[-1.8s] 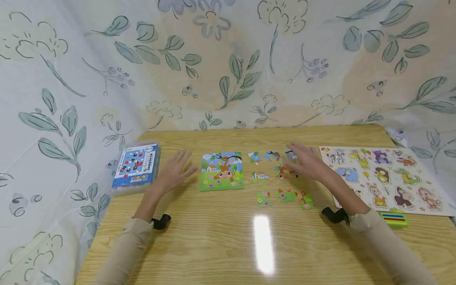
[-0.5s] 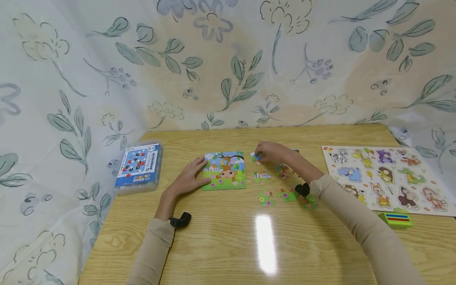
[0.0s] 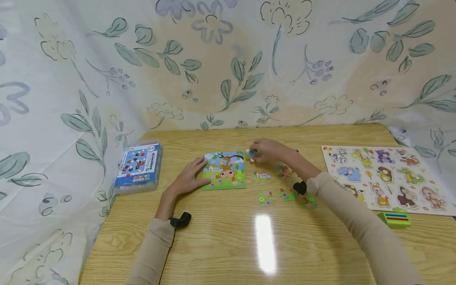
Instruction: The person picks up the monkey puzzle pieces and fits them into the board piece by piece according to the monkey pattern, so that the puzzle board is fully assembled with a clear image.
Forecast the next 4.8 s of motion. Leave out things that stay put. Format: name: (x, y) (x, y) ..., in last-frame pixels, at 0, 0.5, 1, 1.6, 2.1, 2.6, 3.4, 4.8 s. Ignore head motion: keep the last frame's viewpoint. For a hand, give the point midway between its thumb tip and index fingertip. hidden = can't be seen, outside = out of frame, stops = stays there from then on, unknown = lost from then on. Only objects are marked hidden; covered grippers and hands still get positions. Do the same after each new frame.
light blue corner puzzle piece with green leaves: (252, 154) (229, 159) (212, 160) stops
right hand: (254, 157) (228, 162) (215, 162) (212, 164) (212, 165) (212, 164) (212, 164) (213, 158)

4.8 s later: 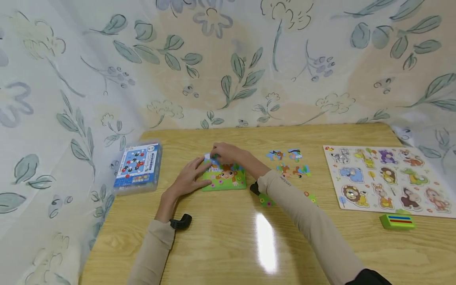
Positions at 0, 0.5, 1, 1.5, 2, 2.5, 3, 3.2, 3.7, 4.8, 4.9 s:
blue puzzle piece with branch and monkey body: (275, 155) (275, 155) (275, 155) (276, 156) (276, 156) (276, 155) (276, 155) (275, 154) (272, 150) (260, 150) (259, 150)
right hand: (214, 159) (219, 152) (273, 152) (278, 162) (279, 160) (279, 159) (279, 158) (279, 157) (275, 154) (263, 153) (263, 154)

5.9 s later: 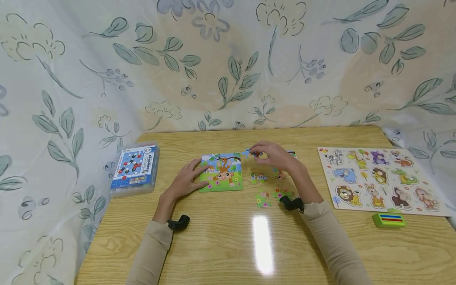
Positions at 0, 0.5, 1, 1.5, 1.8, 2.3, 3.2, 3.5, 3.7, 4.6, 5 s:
blue puzzle piece with branch and monkey body: (252, 153) (241, 156) (224, 159) (221, 159) (221, 159) (220, 161) (219, 159) (219, 158) (219, 159) (222, 161) (222, 161)
right hand: (254, 157) (243, 161) (223, 163) (221, 165) (222, 164) (223, 165) (221, 164) (220, 163) (219, 163) (246, 153) (299, 145)

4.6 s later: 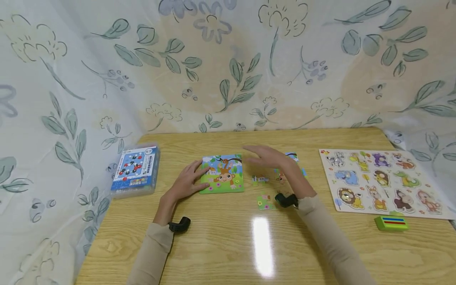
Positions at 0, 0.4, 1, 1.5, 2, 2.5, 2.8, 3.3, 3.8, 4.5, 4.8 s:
blue corner puzzle piece with dark branch: (291, 157) (291, 157) (291, 157) (292, 156) (292, 157) (292, 156) (292, 156) (292, 152) (285, 150) (280, 150) (278, 151)
right hand: (247, 153) (300, 145) (296, 153) (291, 156) (289, 160) (292, 161) (292, 161) (293, 155) (285, 153) (281, 153) (280, 155)

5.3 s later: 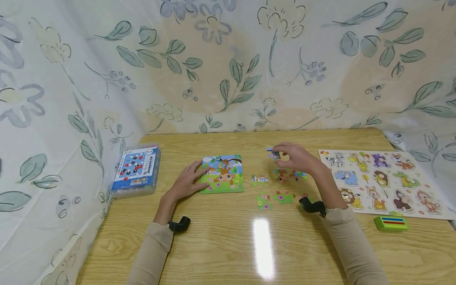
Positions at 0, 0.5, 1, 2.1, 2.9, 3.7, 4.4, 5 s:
blue corner puzzle piece with dark branch: (274, 154) (272, 153) (270, 153) (269, 154) (264, 156) (251, 159) (234, 161) (233, 162)
right hand: (275, 158) (274, 158) (272, 158) (271, 159) (266, 160) (251, 163) (233, 168) (233, 168)

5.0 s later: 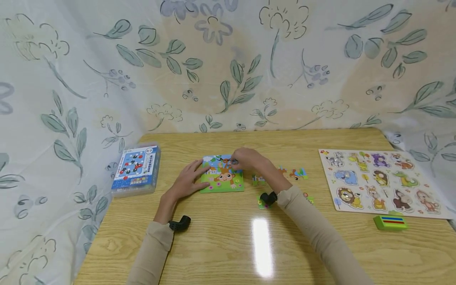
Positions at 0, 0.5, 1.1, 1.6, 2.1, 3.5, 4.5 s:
right hand: (234, 167) (234, 168) (233, 169) (233, 171) (232, 172) (257, 182) (261, 184)

